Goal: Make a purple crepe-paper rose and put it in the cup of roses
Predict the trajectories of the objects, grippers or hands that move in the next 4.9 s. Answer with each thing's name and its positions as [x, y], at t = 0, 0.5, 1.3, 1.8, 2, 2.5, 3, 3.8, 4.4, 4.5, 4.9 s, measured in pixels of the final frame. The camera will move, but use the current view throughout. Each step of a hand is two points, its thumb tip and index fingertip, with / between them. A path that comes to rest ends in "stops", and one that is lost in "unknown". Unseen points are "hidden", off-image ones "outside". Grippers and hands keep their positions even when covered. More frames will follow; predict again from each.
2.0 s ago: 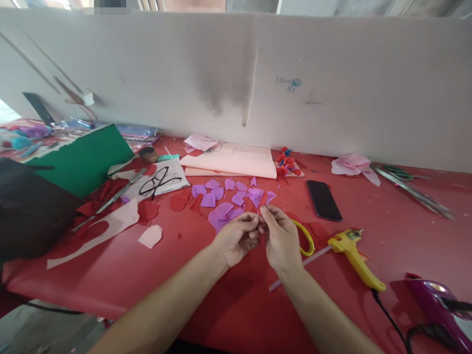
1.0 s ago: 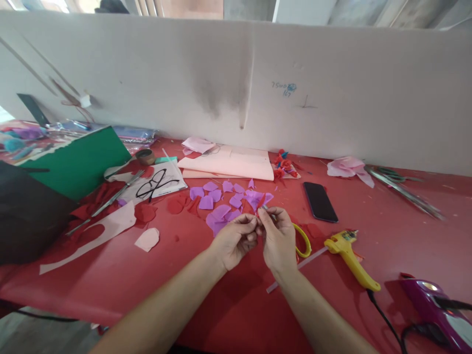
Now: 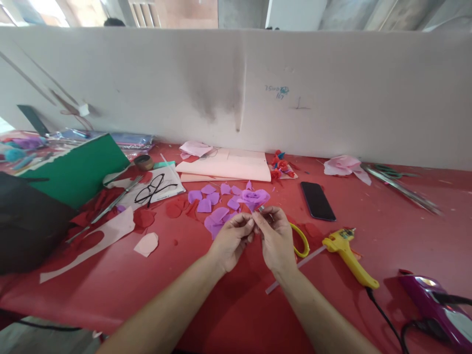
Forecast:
purple crepe-paper rose: [253, 198] [251, 203] [253, 197] [251, 198] [251, 198] [246, 198] [222, 191] [239, 203] [242, 195] [242, 194] [246, 198]
left hand: [258, 223]/[255, 223] [255, 220]/[255, 219] [257, 222]/[256, 222] [258, 224]/[257, 223] [259, 223]/[258, 223] [253, 216]/[252, 217] [229, 200]/[227, 195] [247, 214]/[244, 207] [248, 214]/[250, 214] stops
right hand: [257, 215]/[264, 214] [258, 219]/[266, 213] [257, 216]/[260, 213] [258, 216]/[257, 215] [258, 215]/[257, 215] [265, 214]/[263, 213] [268, 212]/[266, 210] [265, 217]/[261, 219] [271, 211]/[264, 217] stops

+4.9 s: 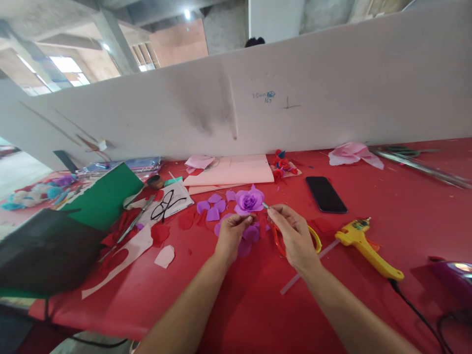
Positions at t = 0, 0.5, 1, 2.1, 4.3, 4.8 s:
purple crepe-paper rose: [249, 202] [248, 198] [246, 198] [246, 199] [215, 190] [217, 189]
left hand: [255, 218]/[256, 216] [255, 218]/[255, 217] [253, 217]/[254, 216] [250, 218]/[251, 215] [224, 203]/[223, 200] [223, 203]/[223, 199]
right hand: [270, 212]/[268, 217] [264, 215]/[265, 218] [269, 213]/[265, 213] [257, 219]/[255, 225] unknown

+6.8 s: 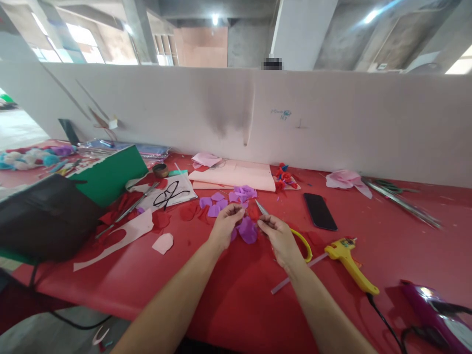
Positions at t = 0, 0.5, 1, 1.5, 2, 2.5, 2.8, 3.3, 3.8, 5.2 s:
yellow hot glue gun: [348, 261] [348, 261] [346, 254] [346, 252] [337, 207] [318, 213] [318, 212] [314, 215] [282, 231] [277, 232]
left hand: [247, 210]/[245, 211] [255, 219]/[247, 213] [248, 214]/[241, 214] [243, 213]/[240, 214] [240, 210]/[241, 210] [239, 204]/[243, 210] [244, 207]/[245, 210] [243, 206]/[245, 209] [246, 207]/[246, 209] [250, 210]/[250, 209]
right hand: [257, 220]/[259, 220] [254, 223]/[254, 223] [344, 261]/[350, 251] [342, 258]/[356, 252] [320, 209]/[321, 209] [302, 215]/[299, 219] [303, 216]/[305, 236] [298, 217]/[296, 228] [268, 240]/[270, 235] [265, 240]/[267, 236]

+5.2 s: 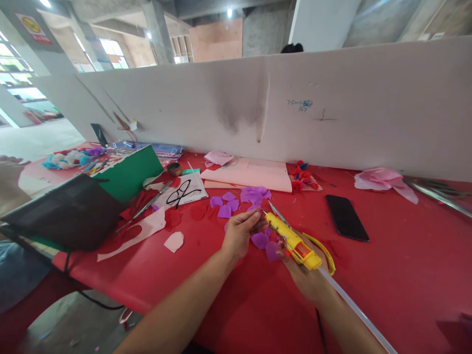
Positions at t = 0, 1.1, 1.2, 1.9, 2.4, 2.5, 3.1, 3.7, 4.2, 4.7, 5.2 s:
purple crepe-paper rose: [255, 195] [258, 196] [259, 197] [260, 198] [260, 198] [260, 198] [260, 198] [261, 198] [247, 189] [240, 185] [251, 189]
yellow hot glue gun: [292, 242] [290, 243] [290, 242] [289, 238] [287, 238] [287, 238] [287, 239] [288, 237] [374, 270] [372, 269] [384, 281]
left hand: [261, 215]/[261, 213] [264, 216]/[262, 214] [265, 217]/[265, 217] [266, 219]/[266, 216] [267, 218]/[266, 218] [267, 218]/[266, 217] [267, 218]/[266, 217] [267, 218]/[266, 217] [252, 209]/[252, 206] [242, 204]/[244, 202] [250, 211]/[254, 208]
right hand: [278, 249]/[281, 244] [277, 251]/[280, 243] [275, 249]/[279, 241] [276, 245]/[280, 243] [274, 246]/[278, 245] [275, 245]/[278, 243] [275, 245]/[278, 242] [276, 243]/[279, 243] [361, 275]/[380, 281] [371, 266]/[368, 260] [249, 237]/[248, 226]

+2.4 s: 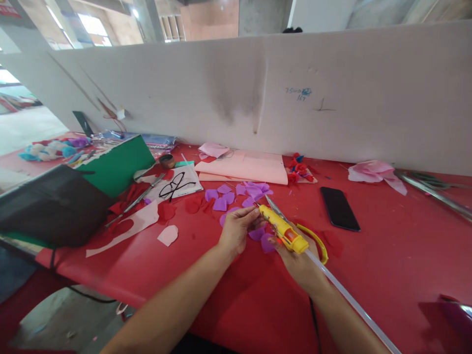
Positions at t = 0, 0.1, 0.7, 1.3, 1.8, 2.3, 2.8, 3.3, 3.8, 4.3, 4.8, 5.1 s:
purple crepe-paper rose: [256, 190] [256, 190] [257, 190] [257, 190] [243, 181] [235, 177] [247, 181] [250, 183] [252, 185] [252, 188] [261, 193] [264, 195]
yellow hot glue gun: [283, 230] [284, 230] [283, 230] [285, 229] [365, 259] [363, 258] [378, 269] stops
red crepe-paper strip: hidden hidden hidden hidden hidden hidden hidden [260, 212] [268, 212] [330, 203] [284, 213] [282, 214]
left hand: [263, 210]/[262, 210] [263, 210]/[262, 210] [263, 210]/[262, 210] [263, 210]/[262, 209] [248, 201]/[247, 199] [238, 196]/[240, 194] [246, 204]/[250, 201] [248, 206]/[251, 202] [250, 206]/[253, 203] [253, 208]/[253, 206] [262, 213]/[261, 212] [264, 217]/[265, 214]
right hand: [270, 237]/[273, 236] [270, 237]/[274, 235] [271, 237]/[274, 234] [271, 235]/[275, 235] [352, 263]/[370, 269] [362, 254]/[359, 249] [245, 230]/[243, 218] [249, 229]/[251, 223] [263, 219]/[266, 221] [316, 207]/[324, 207] [274, 215]/[276, 213] [272, 215]/[274, 212]

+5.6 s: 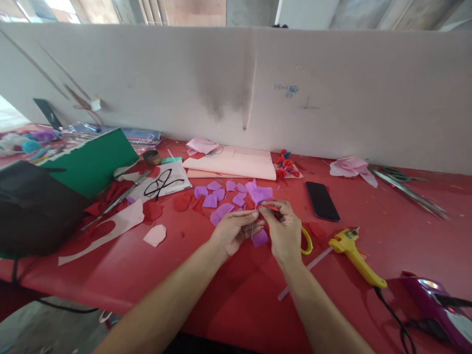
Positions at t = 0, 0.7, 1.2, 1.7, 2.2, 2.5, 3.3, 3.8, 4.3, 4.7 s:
purple crepe-paper rose: [258, 193] [258, 193] [257, 193] [248, 190] [249, 193] [243, 190] [257, 191] [265, 192] [252, 194] [249, 196]
left hand: [256, 216]/[259, 212] [256, 216]/[257, 213] [260, 215]/[260, 214] [255, 211]/[257, 210] [255, 210]/[255, 211] [249, 204]/[250, 206] [262, 214]/[263, 216] [254, 208]/[254, 207] [252, 213]/[247, 215] [250, 214]/[245, 212]
right hand: [263, 207]/[264, 205] [262, 206]/[270, 208] [261, 209]/[269, 209] [274, 212]/[277, 214] [283, 207]/[288, 203] [322, 211]/[320, 218] [256, 212]/[256, 210] [260, 211]/[261, 209] [252, 216]/[252, 215] [249, 219]/[250, 216]

